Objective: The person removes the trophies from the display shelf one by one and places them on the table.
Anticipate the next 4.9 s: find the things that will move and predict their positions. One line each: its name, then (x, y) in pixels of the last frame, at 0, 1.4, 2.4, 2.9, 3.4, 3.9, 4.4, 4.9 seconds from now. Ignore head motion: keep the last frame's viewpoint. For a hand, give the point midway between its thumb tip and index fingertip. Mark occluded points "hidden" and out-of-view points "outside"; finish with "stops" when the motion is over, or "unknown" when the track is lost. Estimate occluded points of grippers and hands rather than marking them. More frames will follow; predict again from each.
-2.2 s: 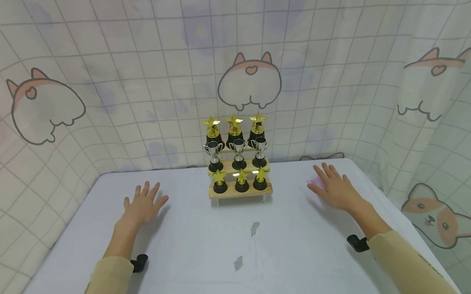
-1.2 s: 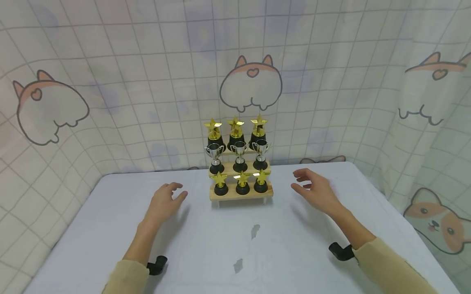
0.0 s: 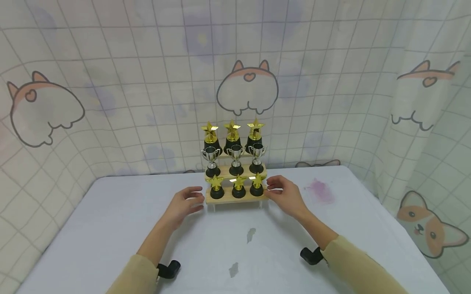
small gold star trophy: (257, 185) (257, 186) (262, 187) (258, 191) (244, 207) (231, 218) (226, 217) (222, 218)
right hand: (264, 186) (256, 189) (260, 187) (255, 192) (242, 207) (230, 218) (225, 215) (223, 217)

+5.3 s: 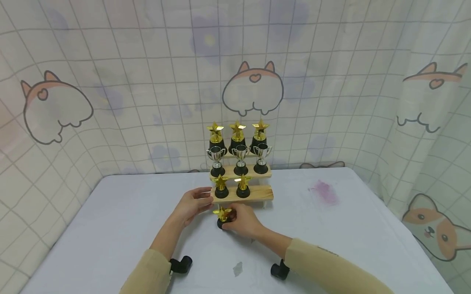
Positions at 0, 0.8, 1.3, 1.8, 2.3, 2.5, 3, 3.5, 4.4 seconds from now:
right hand: (224, 217) (223, 217) (232, 220) (242, 210) (250, 189) (249, 187) (245, 188) stops

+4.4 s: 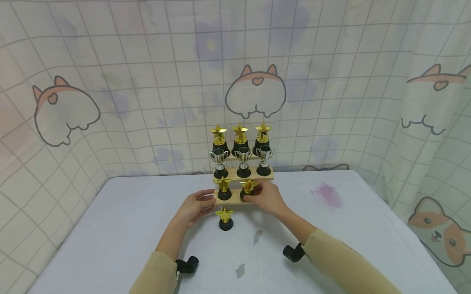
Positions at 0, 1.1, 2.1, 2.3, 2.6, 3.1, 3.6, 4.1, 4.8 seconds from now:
small gold star trophy: (248, 190) (248, 207) (246, 217) stops
right hand: (245, 190) (245, 209) (245, 216) (244, 217) (243, 216) (253, 216) (261, 202) (247, 193) (230, 189)

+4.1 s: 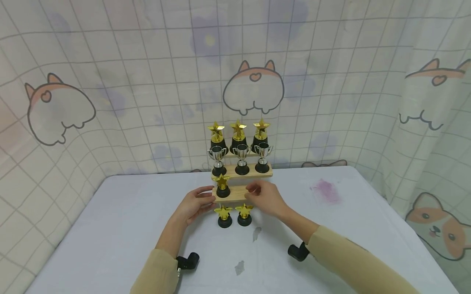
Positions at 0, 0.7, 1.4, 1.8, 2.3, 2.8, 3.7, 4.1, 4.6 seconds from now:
small gold star trophy: (222, 185) (222, 185) (223, 185) (223, 186) (226, 187) (228, 188) (239, 187) (246, 188) (256, 192)
right hand: (245, 190) (229, 187) (225, 187) (222, 188) (224, 190) (227, 190) (238, 188) (244, 189) (254, 194)

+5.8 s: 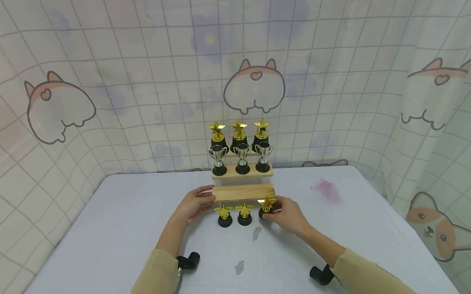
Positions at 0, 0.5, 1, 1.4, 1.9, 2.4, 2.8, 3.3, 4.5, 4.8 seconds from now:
right hand: (263, 208) (263, 211) (261, 212) (265, 210) (278, 191) (271, 174) (267, 162) (262, 160) (264, 161) (265, 163)

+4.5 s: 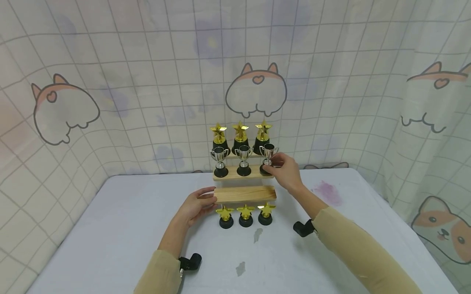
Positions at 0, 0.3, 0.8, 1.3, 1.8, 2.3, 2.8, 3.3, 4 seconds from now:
silver cup trophy: (268, 160) (269, 160) (267, 164) (266, 170) (260, 178) (254, 186) (245, 197) (234, 215) (229, 231)
right hand: (265, 163) (266, 165) (265, 169) (262, 174) (257, 182) (251, 189) (243, 201) (233, 218) (228, 232)

